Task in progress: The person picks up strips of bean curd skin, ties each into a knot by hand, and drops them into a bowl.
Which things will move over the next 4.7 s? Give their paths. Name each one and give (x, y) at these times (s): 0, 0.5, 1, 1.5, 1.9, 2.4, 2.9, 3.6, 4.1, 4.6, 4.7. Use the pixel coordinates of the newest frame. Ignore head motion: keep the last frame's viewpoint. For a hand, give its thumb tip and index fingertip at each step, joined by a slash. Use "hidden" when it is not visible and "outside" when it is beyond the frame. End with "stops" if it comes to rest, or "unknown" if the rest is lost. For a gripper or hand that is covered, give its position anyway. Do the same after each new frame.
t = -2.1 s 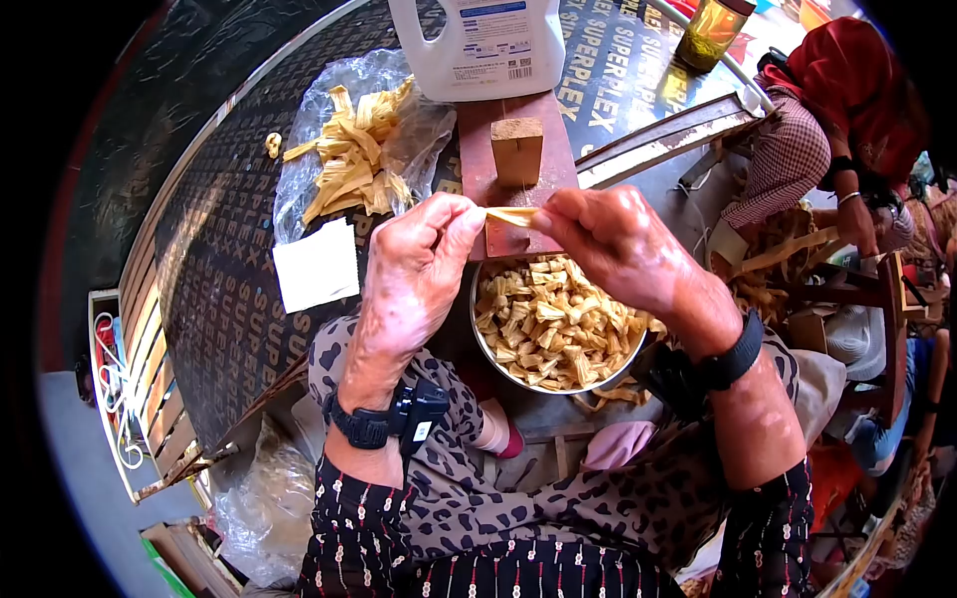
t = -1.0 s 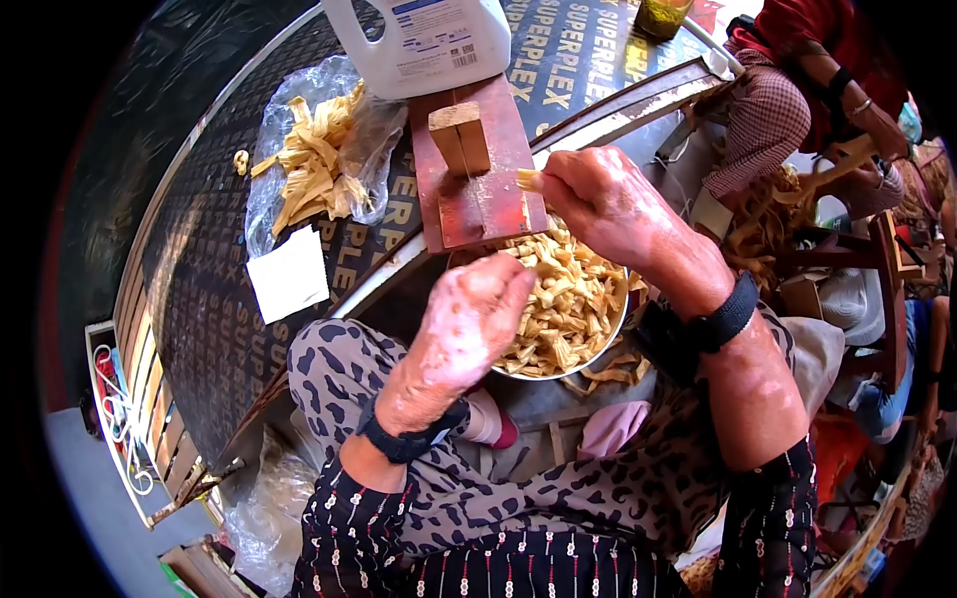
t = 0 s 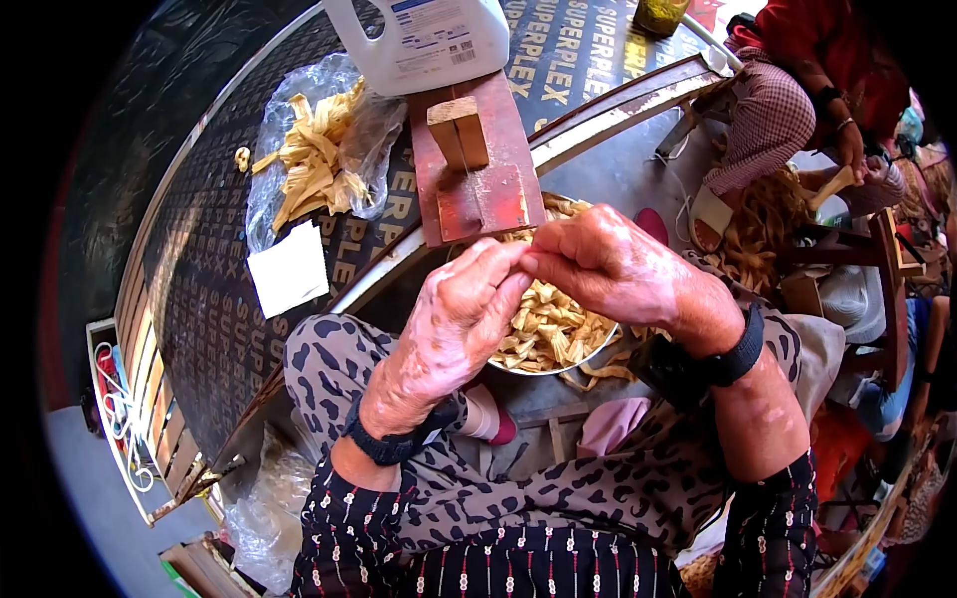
long bean curd skin strip: (520, 239) (463, 243) (490, 277) (405, 183) (481, 192) (470, 185) (480, 211) (472, 220) (448, 269) (489, 241) (490, 240)
left hand: (524, 278)/(534, 245) (413, 235)/(423, 211) (474, 290)/(463, 295) (331, 193)/(384, 188) (482, 245)/(486, 214) (479, 248)/(465, 225) (440, 217)/(439, 191) (454, 237)/(471, 210) (402, 310)/(477, 272) (439, 249)/(464, 270) (485, 250)/(491, 271)
right hand: (528, 261)/(556, 264) (501, 261)/(531, 264) (516, 278)/(547, 281) (454, 225)/(471, 239) (491, 215)/(498, 238) (485, 189)/(477, 235) (488, 213)/(476, 226) (482, 237)/(477, 238) (473, 286)/(451, 265) (502, 254)/(523, 258) (499, 258)/(523, 260)

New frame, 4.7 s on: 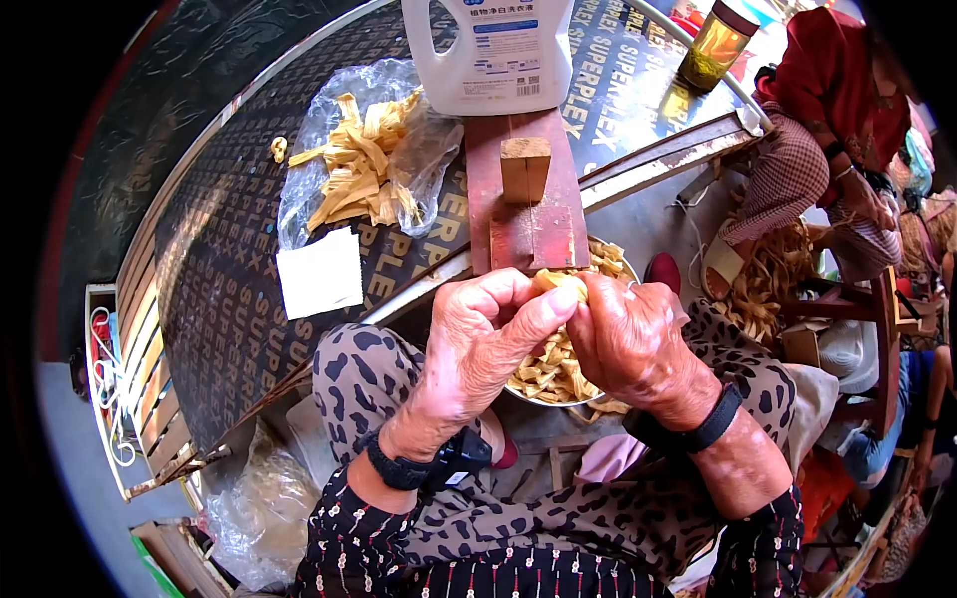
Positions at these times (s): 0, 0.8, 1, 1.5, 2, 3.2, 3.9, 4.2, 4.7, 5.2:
long bean curd skin strip: (561, 283) (553, 303) (554, 324) (576, 345) (569, 308) (582, 348) (530, 216) (534, 207) (593, 215) (612, 227)
left hand: (561, 293)/(557, 311) (530, 305)/(546, 319) (511, 331)/(519, 365) (518, 349)/(525, 393) (519, 295)/(542, 289) (574, 364)/(578, 346) (510, 213)/(508, 223) (512, 206)/(509, 219) (579, 328)/(571, 323) (570, 330)/(587, 295)
right hand: (564, 300)/(587, 304) (570, 330)/(596, 292) (613, 326)/(620, 297) (629, 340)/(637, 325) (625, 317)/(624, 298) (603, 348)/(621, 349) (562, 217)/(583, 229) (560, 211)/(583, 223) (609, 221)/(630, 235) (630, 236)/(646, 248)

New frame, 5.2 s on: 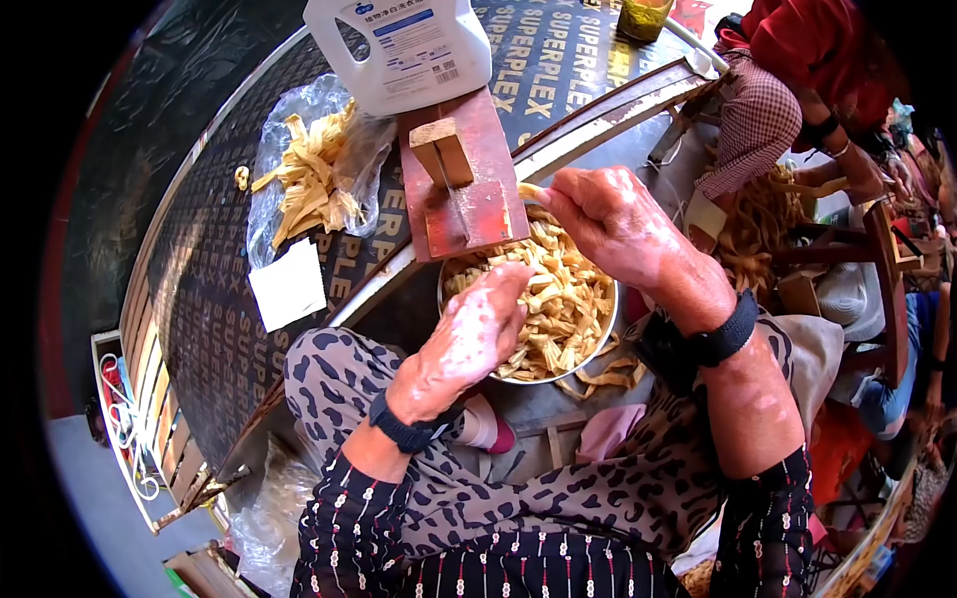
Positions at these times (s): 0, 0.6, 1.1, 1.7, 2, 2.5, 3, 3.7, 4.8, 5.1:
long bean curd skin strip: (529, 191) (495, 279) (432, 261) (438, 271) (397, 233) (455, 238) (450, 234) (460, 241) (431, 276) (447, 272)
left hand: (518, 304)/(530, 266) (479, 284)/(487, 268) (388, 258)/(397, 192) (396, 284)/(397, 311) (307, 228)/(331, 252) (465, 270)/(468, 239) (464, 283)/(465, 253) (421, 245)/(425, 216) (391, 275)/(450, 236) (434, 272)/(452, 262)
right hand: (549, 197)/(573, 206) (502, 285)/(537, 288) (465, 270)/(500, 276) (476, 283)/(508, 287) (449, 267)/(483, 275) (478, 267)/(471, 257) (455, 253)/(481, 283) (462, 258)/(476, 266) (446, 272)/(447, 265) (467, 287)/(485, 283)

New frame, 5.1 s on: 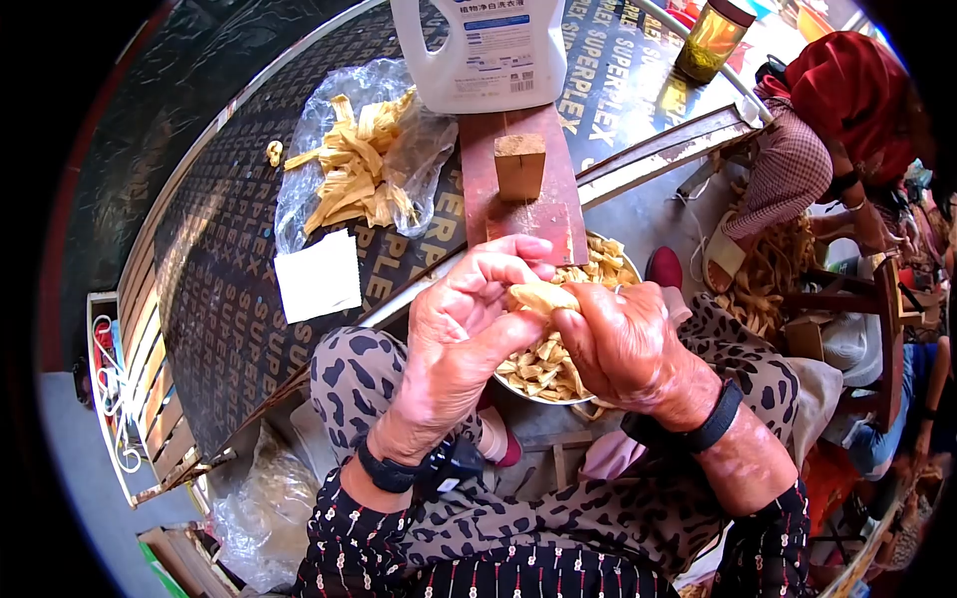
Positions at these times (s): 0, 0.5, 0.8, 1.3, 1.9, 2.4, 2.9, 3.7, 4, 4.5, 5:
long bean curd skin strip: (541, 298) (546, 306) (549, 324) (553, 310) (558, 333) (568, 339) (529, 255) (566, 214) (577, 217) (575, 230) (543, 293)
left hand: (538, 299)/(555, 291) (529, 320)/(544, 335) (513, 328)/(515, 347) (532, 324)/(541, 287) (547, 350)/(548, 329) (555, 336)/(550, 334) (490, 235)/(494, 246) (496, 217)/(493, 225) (566, 311)/(557, 314) (553, 317)/(546, 312) (531, 299)/(535, 286)
right hand: (553, 314)/(572, 312) (563, 329)/(591, 297) (596, 347)/(598, 312) (607, 333)/(606, 304) (588, 342)/(609, 334) (600, 342)/(625, 345) (574, 259)/(602, 268) (582, 220)/(605, 232) (595, 226)/(619, 236) (598, 240)/(618, 249) (555, 300)/(581, 303)

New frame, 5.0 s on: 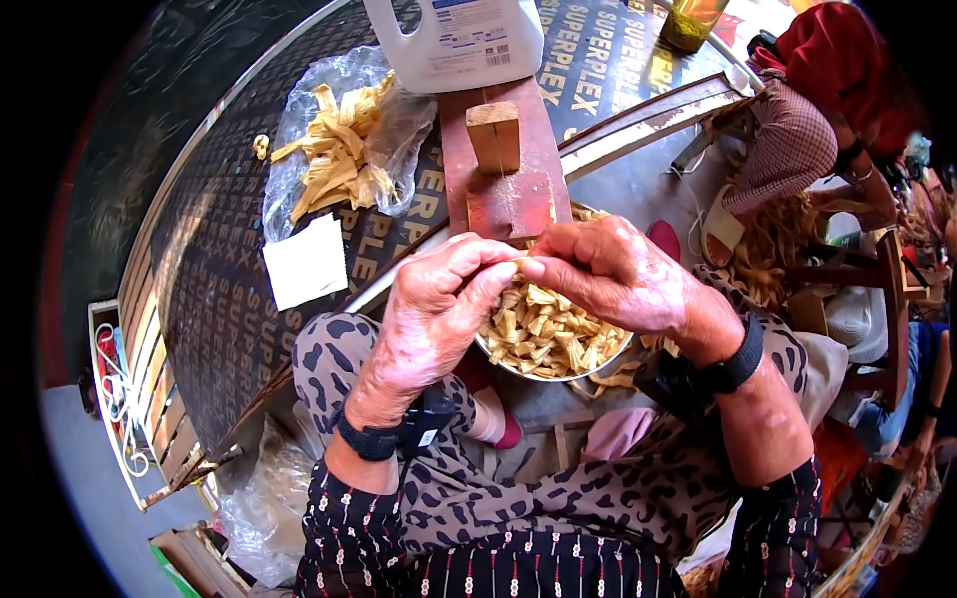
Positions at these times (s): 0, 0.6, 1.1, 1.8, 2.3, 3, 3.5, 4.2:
long bean curd skin strip: (520, 260) (530, 255) (443, 226) (500, 217) (513, 193) (503, 228) (497, 241) (492, 276)
left hand: (508, 267)/(513, 254) (522, 292)/(523, 256) (372, 209)/(390, 251) (490, 262)/(499, 229) (499, 258)/(495, 229) (470, 232)/(470, 205) (482, 262)/(498, 235) (443, 298)/(517, 282)
right hand: (531, 266)/(561, 269) (524, 273)/(548, 279) (497, 252)/(507, 255) (503, 255)/(512, 264) (519, 205)/(513, 257) (508, 253)/(521, 267) (499, 271)/(515, 277) (512, 283)/(498, 283)

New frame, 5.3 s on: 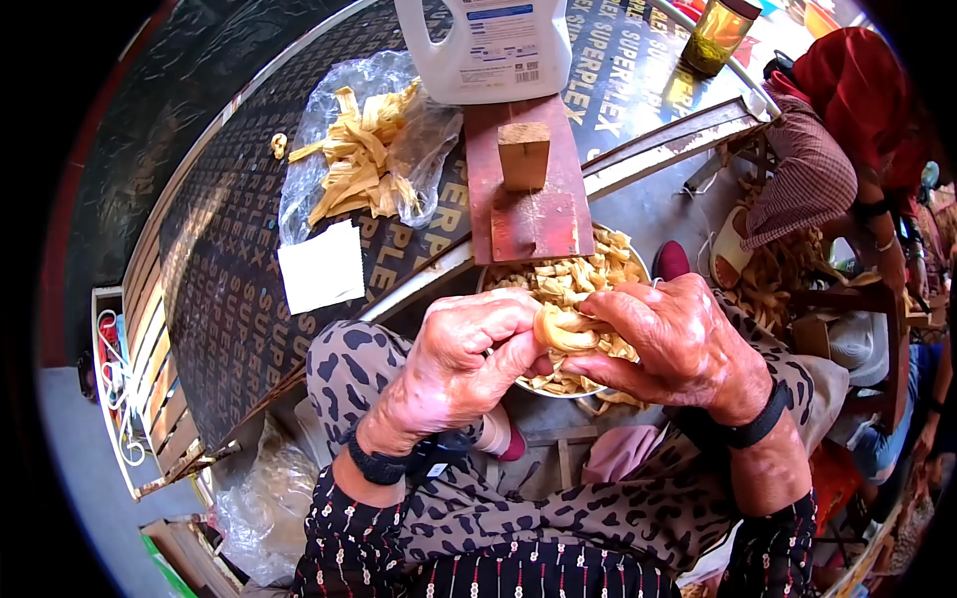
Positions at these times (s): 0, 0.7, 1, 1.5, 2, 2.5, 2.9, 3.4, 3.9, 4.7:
long bean curd skin strip: (562, 329) (565, 317) (547, 335) (539, 362) (564, 344) (538, 259) (534, 207) (556, 203) (593, 200) (577, 268)
bean curd skin knot: hidden hidden hidden hidden hidden hidden hidden (515, 203) (593, 300) hidden
left hand: (537, 331)/(542, 342) (529, 321)/(525, 315) (563, 364)/(573, 302) (557, 377)/(550, 354) (536, 325)/(531, 327) (505, 239)/(507, 245) (506, 197)/(506, 198) (498, 187)/(496, 198) (586, 310)/(579, 304) (579, 283)/(564, 227)
right hand: (575, 363)/(609, 316) (612, 344)/(601, 305) (601, 356)/(592, 321) (603, 368)/(608, 355) (610, 359)/(626, 352) (582, 267)/(599, 265) (571, 212)/(591, 217) (582, 216)/(595, 217) (616, 214)/(633, 221) (605, 273)/(622, 279)

